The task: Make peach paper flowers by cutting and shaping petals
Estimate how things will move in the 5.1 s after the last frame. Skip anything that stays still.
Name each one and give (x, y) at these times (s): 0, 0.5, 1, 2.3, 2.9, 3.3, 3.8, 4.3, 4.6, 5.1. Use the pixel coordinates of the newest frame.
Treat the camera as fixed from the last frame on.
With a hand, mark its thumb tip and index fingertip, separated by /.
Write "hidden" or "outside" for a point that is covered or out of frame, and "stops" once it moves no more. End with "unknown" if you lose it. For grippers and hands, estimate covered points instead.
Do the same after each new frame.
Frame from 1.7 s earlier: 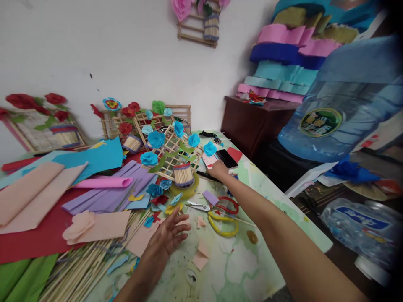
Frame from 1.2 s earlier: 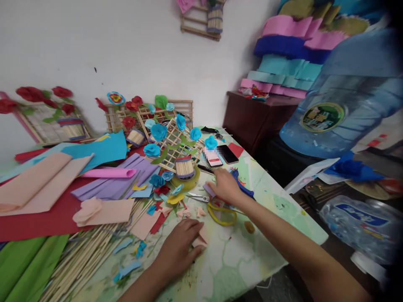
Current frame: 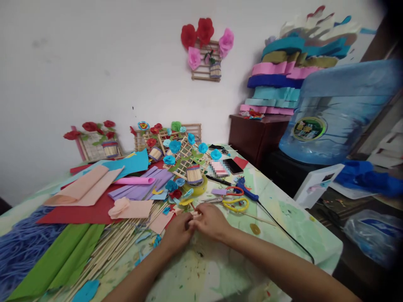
small folded peach paper strip: (195, 217) (188, 218) (191, 218) (192, 222) (191, 215) (189, 218) (192, 219) (192, 220) (193, 221) (192, 225)
left hand: (192, 225)/(193, 229) (184, 218)/(183, 221) (189, 217)/(188, 223) (192, 221)/(191, 226) (185, 213)/(185, 218) (185, 212)/(185, 221) (194, 227)/(195, 224) (192, 222)/(185, 235) (194, 230)/(189, 237) (195, 228)/(192, 236)
right hand: (192, 222)/(196, 214) (194, 219)/(190, 219) (195, 219)/(192, 219) (194, 221)/(191, 223) (196, 214)/(194, 217) (194, 218)/(193, 220) (198, 211)/(195, 210) (193, 219)/(199, 228) (195, 216)/(204, 226) (193, 222)/(200, 231)

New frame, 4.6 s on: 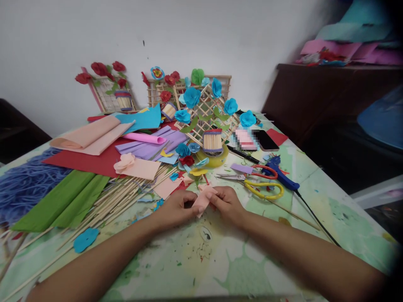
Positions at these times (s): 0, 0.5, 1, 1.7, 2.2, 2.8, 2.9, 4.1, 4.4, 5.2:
small folded peach paper strip: (203, 200) (201, 205) (201, 204) (203, 200) (201, 207) (191, 187) (191, 189) (195, 191) (195, 197) (195, 196)
left hand: (203, 209)/(196, 215) (205, 208)/(200, 215) (205, 211)/(196, 216) (206, 217)/(196, 218) (203, 203)/(205, 210) (192, 186)/(192, 189) (193, 187)/(192, 188) (192, 190)/(190, 192) (196, 195)/(196, 198) (196, 193)/(195, 200)
right hand: (207, 194)/(216, 207) (203, 201)/(211, 212) (207, 193)/(213, 204) (209, 190)/(216, 202) (203, 198)/(211, 207) (193, 193)/(198, 201) (193, 193)/(199, 202) (205, 186)/(205, 193) (201, 192)/(202, 200) (202, 189)/(205, 199)

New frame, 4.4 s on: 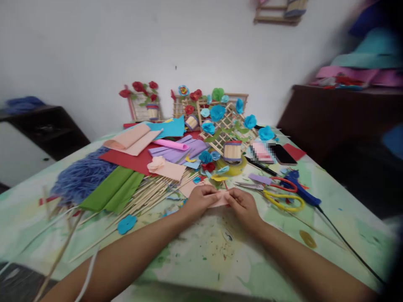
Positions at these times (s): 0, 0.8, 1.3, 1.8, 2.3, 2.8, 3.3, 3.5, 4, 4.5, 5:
small folded peach paper strip: (219, 199) (220, 198) (222, 196) (221, 194) (224, 202) (231, 220) (230, 216) (229, 217) (226, 215) (228, 211) (227, 215)
left hand: (221, 196)/(220, 200) (221, 195)/(219, 201) (222, 200)/(218, 206) (219, 192)/(212, 198) (220, 194)/(213, 199) (226, 228)/(232, 221) (227, 246)/(231, 226) (227, 246)/(229, 224) (226, 244)/(230, 226) (225, 240)/(230, 225) (224, 223)/(223, 227)
right hand: (225, 195)/(225, 203) (227, 192)/(228, 202) (228, 191)/(229, 200) (229, 201)/(231, 182) (234, 208)/(229, 210) (236, 227)/(235, 230) (231, 214)/(237, 222) (230, 211)/(235, 219) (228, 209)/(232, 217) (231, 206)/(233, 212) (230, 205)/(231, 213)

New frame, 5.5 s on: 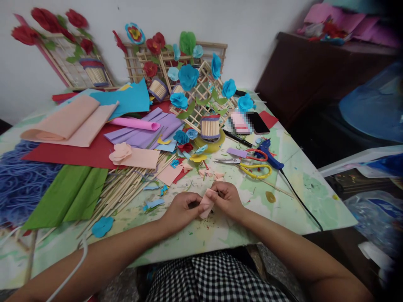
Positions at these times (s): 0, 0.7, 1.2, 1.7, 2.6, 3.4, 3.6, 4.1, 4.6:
small folded peach paper strip: (207, 205) (208, 201) (207, 190) (205, 197) (204, 196) (203, 192) stops
left hand: (208, 206)/(204, 211) (206, 201)/(210, 201) (198, 193)/(202, 190) (197, 201)/(202, 196) (202, 210)/(204, 204) stops
right hand: (207, 192)/(211, 200) (209, 186)/(215, 196) (211, 195)/(210, 195) (210, 203)/(211, 206) (210, 200)/(211, 201) (202, 187)/(202, 188) (201, 186)/(202, 188) stops

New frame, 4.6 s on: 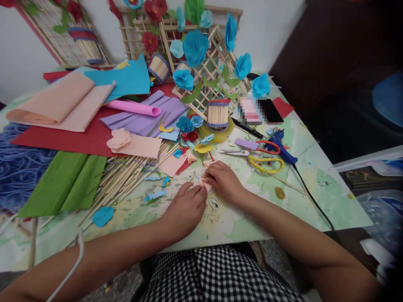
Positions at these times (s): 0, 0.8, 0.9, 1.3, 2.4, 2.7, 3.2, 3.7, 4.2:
left hand: (206, 203)/(208, 194) (206, 203)/(210, 190) (205, 203)/(210, 191) (206, 202)/(211, 193) (200, 188)/(199, 191) (200, 188)/(199, 190) (207, 203)/(203, 197) (207, 204)/(205, 192) (207, 204)/(207, 195)
right hand: (203, 179)/(205, 180) (204, 179)/(208, 176) (204, 180)/(208, 172) (212, 180)/(213, 166) (207, 190)/(206, 189) (208, 186)/(205, 187) (208, 191)/(208, 191) stops

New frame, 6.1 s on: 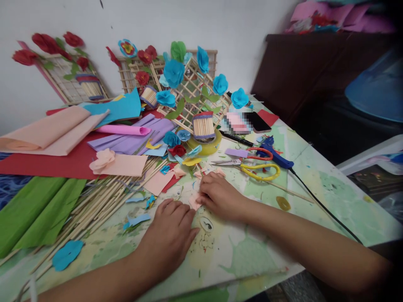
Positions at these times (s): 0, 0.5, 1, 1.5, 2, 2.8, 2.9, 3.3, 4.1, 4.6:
left hand: (197, 226)/(197, 214) (197, 227)/(197, 214) (196, 225)/(198, 214) (196, 225)/(198, 214) (195, 220)/(200, 215) (192, 208)/(191, 196) (192, 208)/(193, 202) (192, 205)/(193, 204) (194, 207)/(192, 193) (194, 206)/(186, 218)
right hand: (197, 200)/(204, 200) (198, 198)/(205, 200) (195, 197)/(206, 196) (201, 187)/(204, 187) (196, 206)/(197, 194) (197, 201)/(203, 192) (198, 201)/(202, 190) (196, 207)/(200, 203) (200, 203)/(201, 198) (198, 202)/(196, 182)

